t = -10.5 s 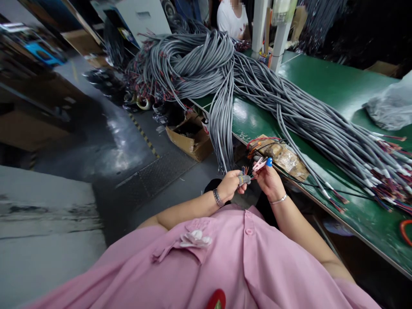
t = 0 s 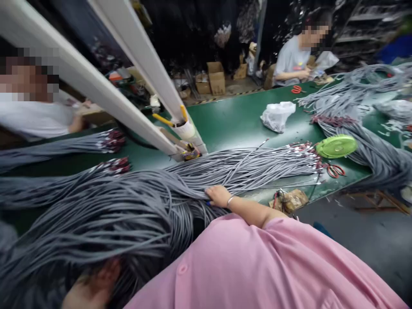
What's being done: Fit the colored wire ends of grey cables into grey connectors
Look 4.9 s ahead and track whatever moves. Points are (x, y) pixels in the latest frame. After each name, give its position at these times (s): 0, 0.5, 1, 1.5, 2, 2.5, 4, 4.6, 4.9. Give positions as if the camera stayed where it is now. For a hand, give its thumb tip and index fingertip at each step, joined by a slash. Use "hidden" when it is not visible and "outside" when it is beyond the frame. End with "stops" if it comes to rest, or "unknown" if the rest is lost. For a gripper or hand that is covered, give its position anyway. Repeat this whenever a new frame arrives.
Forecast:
long bunch of grey cables with white labels: (241, 172) (252, 172) (247, 171) (247, 172) (252, 182) (258, 173) (269, 180) (272, 182) (268, 180)
right hand: (210, 202)/(208, 194) (217, 202)/(214, 194) (235, 205)/(235, 198) (254, 208)/(253, 198) (278, 204)/(271, 200) (284, 185)/(280, 183) (308, 186)/(305, 176) (306, 186)/(304, 182) (306, 186)/(305, 183)

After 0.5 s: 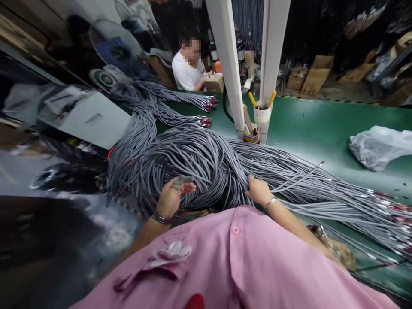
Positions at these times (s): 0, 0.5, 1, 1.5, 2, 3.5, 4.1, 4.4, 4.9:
long bunch of grey cables with white labels: (299, 189) (295, 185) (293, 186) (294, 199) (304, 196) (314, 211) (316, 216) (312, 211) (313, 217)
left hand: (184, 180)/(189, 182) (257, 172)/(258, 167) (258, 176)/(258, 169) (256, 179)/(250, 180) unknown
right hand: (249, 191)/(251, 183) (262, 206)/(266, 200) (279, 223)/(283, 214) (311, 241)/(305, 231) (331, 231)/(326, 224) (370, 261)/(373, 245) (366, 258)/(365, 251) (367, 259)/(366, 254) unknown

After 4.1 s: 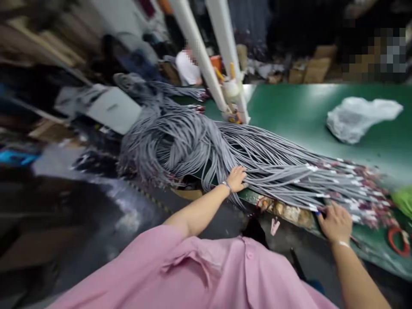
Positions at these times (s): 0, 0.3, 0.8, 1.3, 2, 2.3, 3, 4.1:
long bunch of grey cables with white labels: (280, 176) (277, 173) (275, 174) (280, 175) (282, 187) (286, 186) (298, 186) (279, 176)
left hand: (246, 185)/(246, 177) (247, 182)/(247, 173) (250, 182)/(250, 173) (249, 182)/(247, 173) (252, 189)/(243, 178) stops

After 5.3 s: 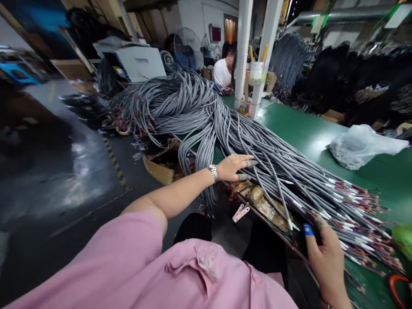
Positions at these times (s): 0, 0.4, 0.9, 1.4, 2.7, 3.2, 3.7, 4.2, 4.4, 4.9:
long bunch of grey cables with white labels: (277, 167) (282, 174) (287, 181) (289, 181) (261, 160) (247, 150) (240, 150) (235, 149) (232, 153) (237, 163)
left hand: (247, 177)/(255, 162) (285, 169)/(285, 154) (272, 202)/(281, 183) (278, 183)/(278, 171) (225, 136)/(222, 133) (224, 138)/(222, 135) (225, 133)/(235, 137) (227, 133)/(238, 136) (214, 134)/(231, 134) (218, 143)/(228, 143)
right hand: (307, 229)/(312, 214) (323, 233)/(329, 220) (335, 242)/(338, 228) (336, 246)/(338, 232) (261, 180)/(262, 178) (247, 146)/(248, 145) (238, 147)/(245, 147) (231, 158)/(240, 149) (238, 170)/(242, 159) (251, 177)/(252, 173)

